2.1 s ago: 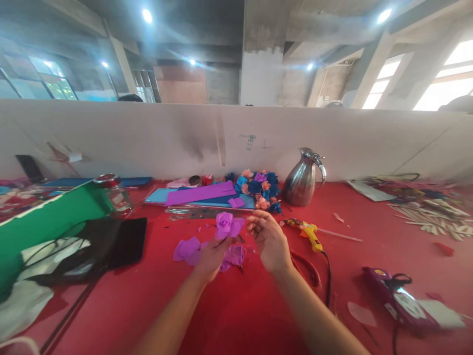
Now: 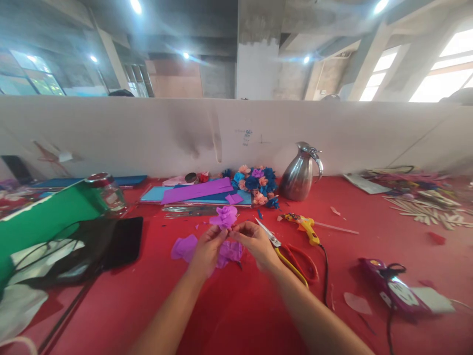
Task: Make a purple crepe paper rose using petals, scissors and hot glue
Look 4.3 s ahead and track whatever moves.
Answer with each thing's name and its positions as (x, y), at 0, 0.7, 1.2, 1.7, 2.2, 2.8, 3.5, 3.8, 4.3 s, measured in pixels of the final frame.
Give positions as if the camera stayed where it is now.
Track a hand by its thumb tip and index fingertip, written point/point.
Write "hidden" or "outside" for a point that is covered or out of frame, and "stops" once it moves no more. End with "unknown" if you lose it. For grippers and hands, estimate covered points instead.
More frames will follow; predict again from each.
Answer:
purple crepe paper rose: (225, 218) (230, 218) (231, 219) (228, 227) (233, 220) (214, 210) stops
yellow hot glue gun: (307, 226) (307, 226) (307, 226) (307, 226) (307, 226) (306, 225) (279, 219) (260, 214) (257, 217)
left hand: (230, 229)/(229, 229) (232, 229)/(233, 231) (232, 230)/(233, 233) (228, 235)/(230, 232) (234, 233)/(236, 233) (218, 222)/(218, 226) stops
right hand: (230, 232)/(235, 234) (234, 226)/(235, 229) (236, 225)/(235, 229) (230, 237)/(229, 230) (236, 229)/(232, 229) (301, 221)/(311, 227) unknown

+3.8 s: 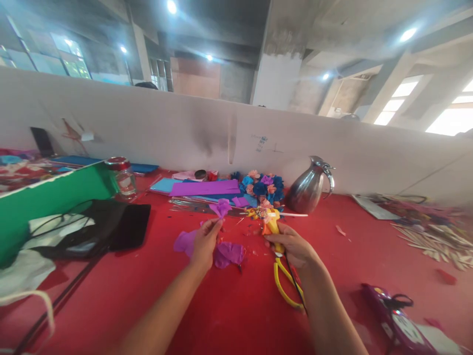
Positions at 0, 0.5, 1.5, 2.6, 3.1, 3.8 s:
purple crepe paper rose: (220, 209) (220, 208) (222, 209) (220, 207) (236, 213) (235, 217)
yellow hot glue gun: (271, 220) (268, 222) (255, 227) (310, 230) (307, 238) (307, 238)
left hand: (225, 221)/(223, 226) (224, 220)/(223, 225) (225, 221)/(225, 226) (225, 220)/(225, 224) (239, 230)/(237, 237) (236, 228)/(235, 226)
right hand: (266, 237)/(266, 232) (250, 227)/(251, 229) (245, 232)/(242, 229) (301, 230)/(304, 239) (243, 226)/(239, 231) (240, 231)/(237, 233)

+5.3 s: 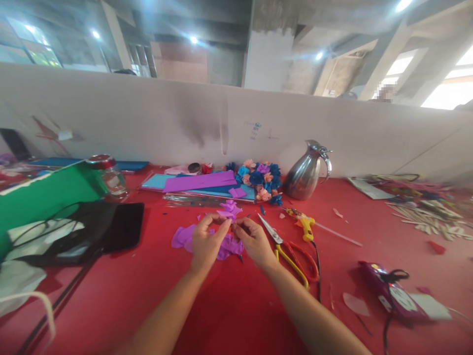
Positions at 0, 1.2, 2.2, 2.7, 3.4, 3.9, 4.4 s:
purple crepe paper rose: (230, 211) (239, 225) (235, 208) (231, 217) (242, 237) (241, 236) (238, 228)
left hand: (228, 221)/(225, 221) (227, 226)/(229, 220) (233, 221)/(233, 216) (235, 226)/(235, 225) (238, 237)/(240, 241) (236, 239)/(232, 247) (242, 234)/(237, 237)
right hand: (233, 226)/(232, 230) (237, 227)/(237, 231) (236, 222)/(236, 226) (236, 228)/(232, 229) (251, 219)/(249, 226) (257, 211)/(252, 220) (261, 207)/(250, 211)

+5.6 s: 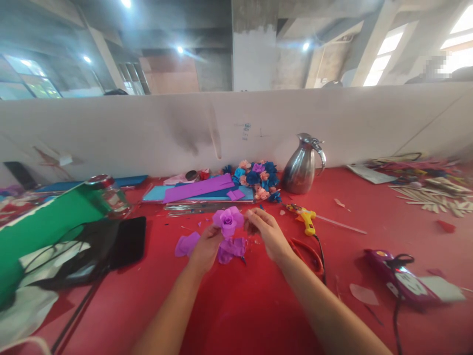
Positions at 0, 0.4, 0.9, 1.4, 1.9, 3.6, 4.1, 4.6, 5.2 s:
purple crepe paper rose: (228, 221) (226, 216) (228, 217) (220, 215) (176, 203) hidden hidden (207, 222) (209, 221)
yellow hot glue gun: (307, 218) (307, 218) (307, 218) (307, 218) (307, 218) (307, 218) (307, 218) (307, 212) (263, 211)
purple crepe paper petal: hidden hidden hidden hidden hidden (212, 228) (219, 228) (226, 228) (221, 228)
left hand: (233, 231)/(230, 226) (230, 226)/(230, 226) (227, 227)/(229, 223) (222, 223)/(223, 223) (190, 211)/(186, 216) unknown
right hand: (248, 212)/(247, 223) (249, 211)/(246, 222) (238, 222)/(241, 232) (249, 217)/(246, 221) (238, 244)/(234, 247) (218, 227)/(223, 219) (281, 215)/(279, 211) (303, 216)/(307, 221) (258, 218)/(265, 224)

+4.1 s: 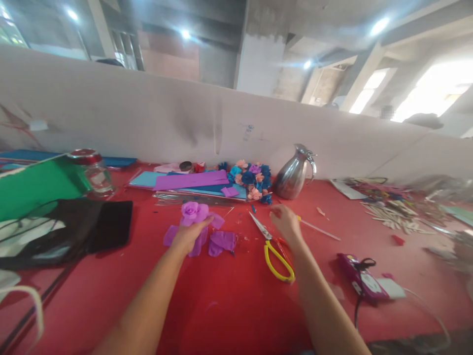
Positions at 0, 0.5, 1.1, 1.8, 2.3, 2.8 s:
yellow hot glue gun: (297, 219) (296, 216) (260, 209) (258, 212) (253, 216) (243, 219)
right hand: (272, 215)/(270, 212) (291, 219)/(294, 224) (253, 216)/(258, 222) (248, 222)/(250, 218) (248, 215)/(249, 226) (241, 225)/(240, 227)

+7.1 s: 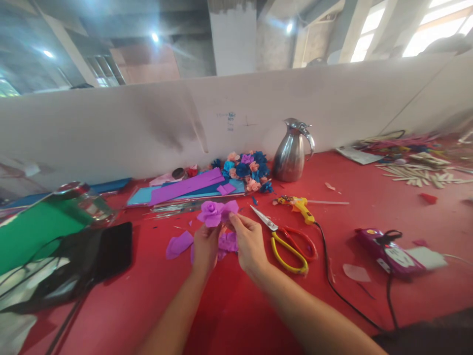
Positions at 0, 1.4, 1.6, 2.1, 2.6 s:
purple crepe paper petal: (230, 210) (223, 212) (226, 212) (228, 220) (232, 214)
right hand: (229, 215)/(222, 217) (224, 219)/(219, 215) stops

